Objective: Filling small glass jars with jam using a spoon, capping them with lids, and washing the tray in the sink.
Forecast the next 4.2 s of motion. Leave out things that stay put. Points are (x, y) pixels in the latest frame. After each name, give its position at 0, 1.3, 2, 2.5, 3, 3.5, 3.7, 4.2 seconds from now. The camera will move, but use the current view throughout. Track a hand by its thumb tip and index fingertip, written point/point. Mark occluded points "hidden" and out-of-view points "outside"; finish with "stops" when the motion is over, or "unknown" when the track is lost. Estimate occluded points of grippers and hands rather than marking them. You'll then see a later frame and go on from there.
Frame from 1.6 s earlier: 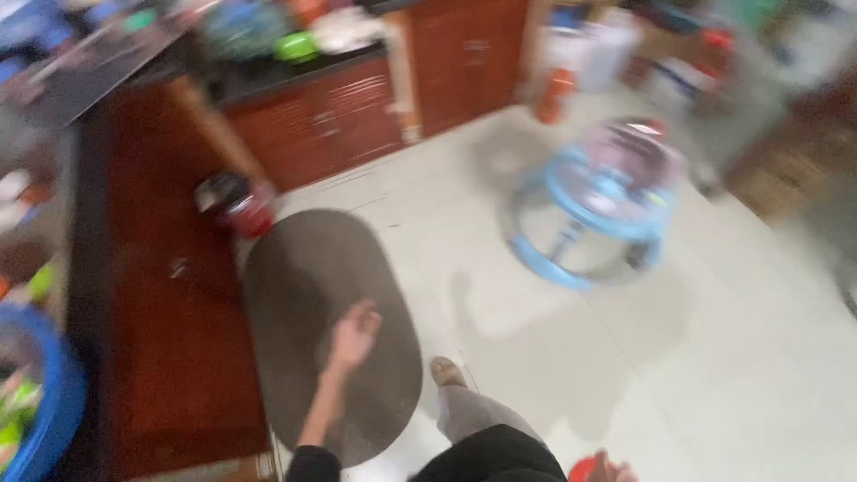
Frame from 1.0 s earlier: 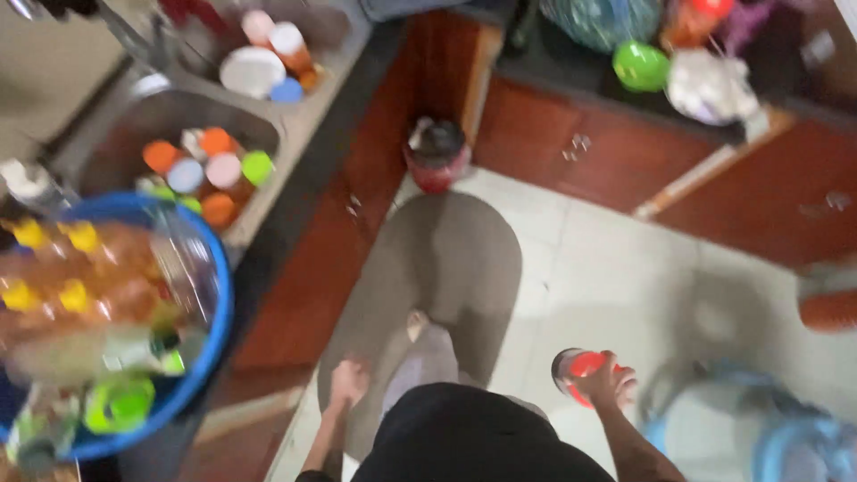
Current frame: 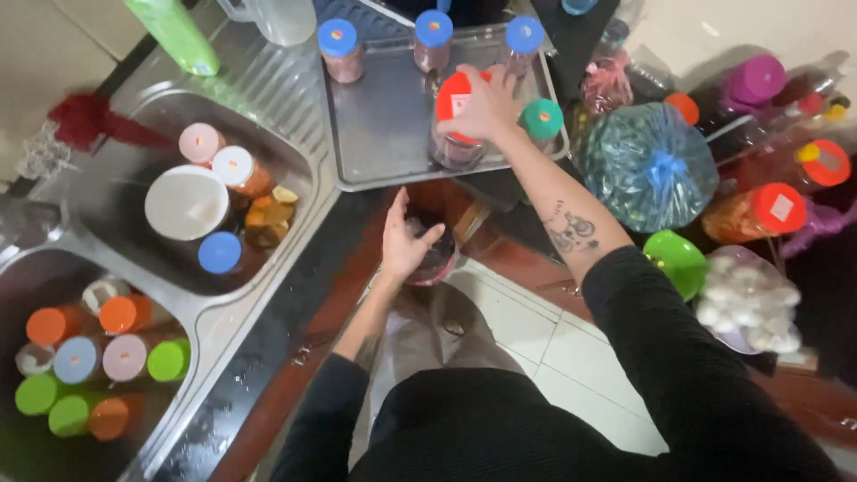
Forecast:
large clear jar of purple jam: (458, 139) (408, 194) (382, 207) (398, 195) (380, 182) (387, 186) stops
red lid with white label: (462, 104) (403, 181) (376, 192) (384, 174) (440, 127) (428, 145) stops
teal green lid: (541, 118) (541, 118) (541, 118) (541, 118) (541, 118) (509, 118) (504, 124) (532, 135)
small glass jar: (533, 138) (533, 138) (533, 138) (533, 138) (533, 138) (507, 141) (501, 144) (518, 149)
left hand: (436, 225)/(396, 187) (424, 206)/(390, 149) (416, 206)/(360, 166) (416, 208)/(364, 160) (407, 215)/(335, 168) (507, 181)/(456, 152) (501, 178)/(464, 151) (513, 195)/(488, 157)
right hand: (427, 134)/(451, 69) (439, 147)/(405, 194) (418, 207)/(336, 179) (432, 160)/(372, 188) (463, 145)/(431, 100) (472, 169)/(493, 146) (476, 179)/(486, 148) (528, 171)/(488, 158)

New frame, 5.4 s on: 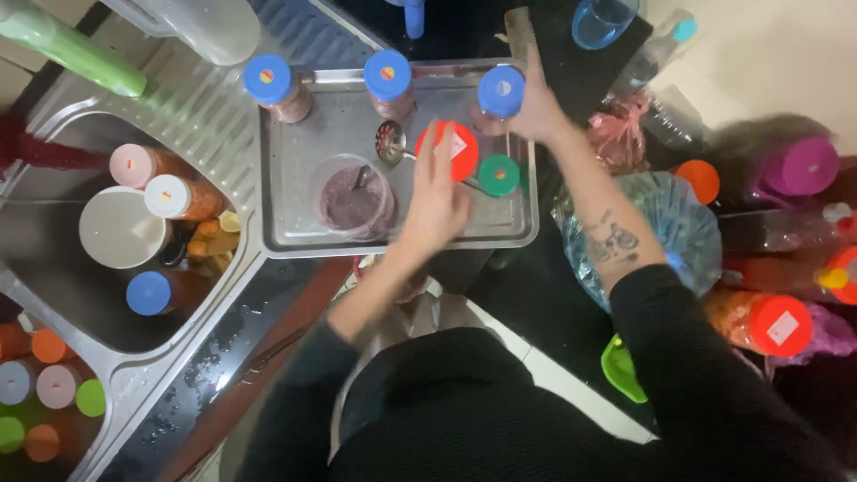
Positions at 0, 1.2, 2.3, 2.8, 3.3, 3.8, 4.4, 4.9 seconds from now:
blue lid with pale sticker: (502, 91) (499, 98) (495, 170) stops
small glass jar: (494, 118) (500, 117) (483, 103) stops
blue lid with orange sticker: (387, 74) (387, 74) (387, 74) (410, 66) (432, 34) (473, 162) (450, 149) (450, 149)
small glass jar: (392, 104) (392, 104) hidden (419, 88) (488, 49) (581, 127) (386, 83) (370, 84)
blue lid with orange sticker: (268, 78) (268, 78) (268, 78) (268, 78) (268, 78) (268, 78) (291, 79) (307, 64)
small glass jar: (289, 103) (289, 103) (289, 103) (289, 103) (289, 103) (289, 103) (297, 105) (340, 98)
left hand: (452, 190)/(455, 127) (524, 104)/(487, 94) (444, 134)/(449, 104) (417, 84)/(433, 47) outside/(420, 9) (507, 153)/(472, 143) (302, 77)/(284, 40) (308, 91)/(312, 40)
right hand: (516, 80)/(496, 71) (487, 126)/(507, 98) (507, 88)/(518, 47) (393, 110)/(416, 46) (477, 76)/(521, 21) (538, 145)/(612, 119) (366, 112)/(377, 65) (334, 122)/(344, 32)

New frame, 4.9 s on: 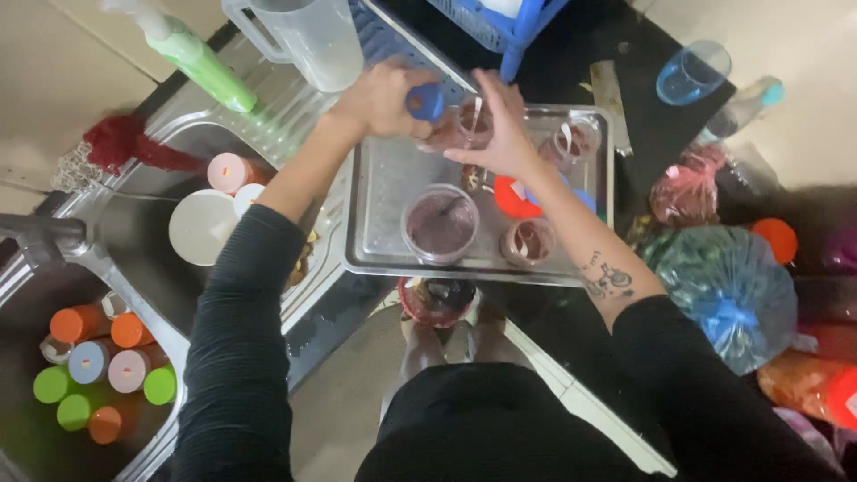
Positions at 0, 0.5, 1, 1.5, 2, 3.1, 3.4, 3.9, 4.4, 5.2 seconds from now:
black serving spoon: (450, 209) (450, 209) (450, 209) (450, 209) (450, 210) (427, 224) (423, 219) (399, 194) (446, 207) (440, 211)
blue lid with orange sticker: (424, 102) (564, 113) (527, 197) stops
small glass jar: (438, 131) (588, 141) (652, 253) (625, 255) (608, 260) (590, 250) (554, 217) (494, 190) (461, 180) (460, 185)
left hand: (432, 127)/(440, 82) (604, 116)/(565, 105) (574, 170)/(524, 169) (466, 216)/(443, 215) (450, 210)/(437, 212) (404, 213)/(400, 233) (373, 213)/(378, 229) (327, 189)/(315, 181) (438, 188)/(401, 216) (402, 241)/(382, 250)
right hand: (447, 156)/(472, 78) (562, 169)/(620, 128) (629, 269)/(684, 253) (602, 281)/(652, 250) (581, 289)/(630, 255) (561, 285)/(610, 245) (535, 258)/(572, 210) (486, 242)/(493, 174) (446, 237)/(472, 169) (447, 235)/(479, 176)

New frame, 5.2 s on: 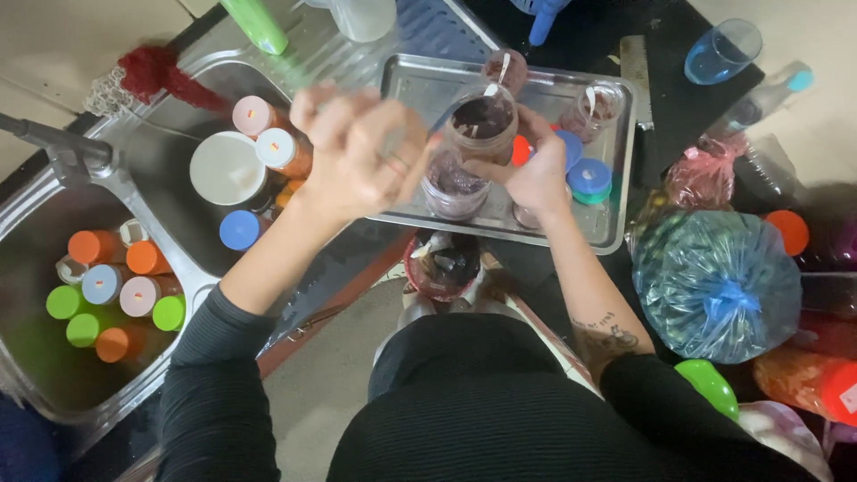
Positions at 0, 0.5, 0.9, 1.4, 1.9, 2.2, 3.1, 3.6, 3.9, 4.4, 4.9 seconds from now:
black serving spoon: (469, 118) (436, 101) (463, 165) (456, 169) (440, 166) (425, 153) (481, 148) (481, 142) (479, 130) (437, 107) (461, 152)
small glass jar: (483, 127) (544, 125) (589, 161) (599, 182) (571, 168) (535, 149) (496, 143) (494, 144) (492, 138) (511, 149) (572, 129)
left hand: (432, 129)/(412, 139) (372, 82)/(350, 79) (443, 159)/(442, 168) (440, 153)/(432, 176) (396, 157)/(400, 173) (365, 146)/(354, 143) (449, 140)/(428, 153) (447, 144)/(424, 158) (434, 138)/(396, 176) (364, 88)/(361, 100) (443, 155)/(442, 159)
right hand: (468, 163)/(506, 107) (524, 158)/(572, 113) (567, 190)/(610, 144) (576, 209)/(618, 167) (554, 199)/(595, 147) (527, 185)/(564, 123) (482, 181)/(512, 126) (478, 178)/(511, 129) (476, 177)/(513, 126) (496, 183)/(532, 131) (548, 161)/(593, 110)

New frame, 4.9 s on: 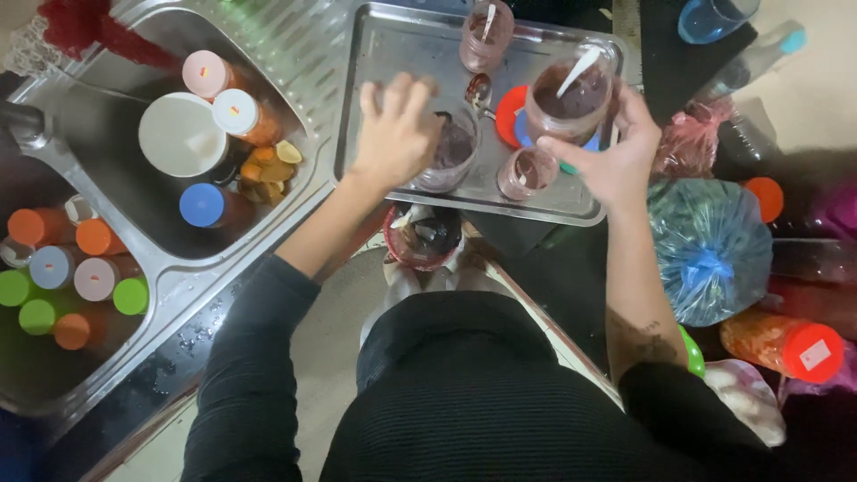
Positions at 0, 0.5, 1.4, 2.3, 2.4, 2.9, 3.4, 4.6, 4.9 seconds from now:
black serving spoon: (445, 123) (439, 127) (436, 125) (402, 120) (400, 112) (449, 87) (466, 84) (442, 125) (447, 131)
small glass jar: (486, 35) (486, 35) (486, 35) (527, 36) (524, 69) (475, 93) (478, 104) (581, 108) (625, 142)
small glass jar: (569, 102) (461, 12) (399, 52) stops
left hand: (425, 126)/(424, 131) (423, 126)/(411, 141) (418, 115)/(413, 144) (338, 105)/(345, 127) (330, 94)/(338, 118) (394, 32)/(365, 86) (416, 96)/(374, 115) (425, 125)/(425, 125) (432, 134)/(431, 139)
right hand: (542, 136)/(592, 79) (445, 48)/outside (492, 19)/outside (507, 80)/outside (514, 117)/outside (466, 144)/(559, 20) (465, 145)/(558, 53) (560, 139)/(647, 87) (604, 166)/(690, 132)

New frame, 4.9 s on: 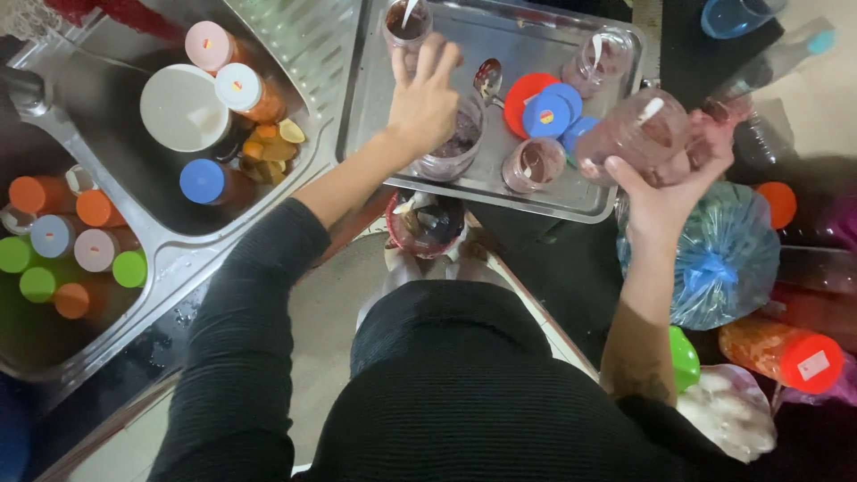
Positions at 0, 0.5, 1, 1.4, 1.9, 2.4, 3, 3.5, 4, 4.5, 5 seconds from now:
black serving spoon: (452, 116) (459, 125) (460, 131) (446, 123) (438, 78) (535, 106) (444, 23) (412, 48) (450, 45) (448, 114) (475, 129)
small glass jar: (635, 137) (655, 149) (653, 153) (629, 140) (529, 107) (537, 94) (523, 89) (523, 77) (510, 107) (560, 135) (606, 186)
left hand: (437, 119)/(435, 124) (437, 112)/(435, 131) (438, 106)/(435, 130) (412, 106)/(412, 127) (360, 40)/(368, 67) (489, 87)/(461, 115) outside/(331, 37) outside/(318, 19) outside/(338, 24) (424, 90)/(418, 102) (476, 88)/(464, 105)
right hand: (612, 160)/(704, 129) (635, 168)/(719, 154) (633, 173)/(720, 156) (600, 168)/(698, 132) (514, 149)/(591, 54) (499, 138)/(608, 77) (501, 125)/(596, 76) (495, 112)/(594, 72) (488, 132)/(577, 92) (532, 168)/(630, 137) (579, 210)/(674, 196)

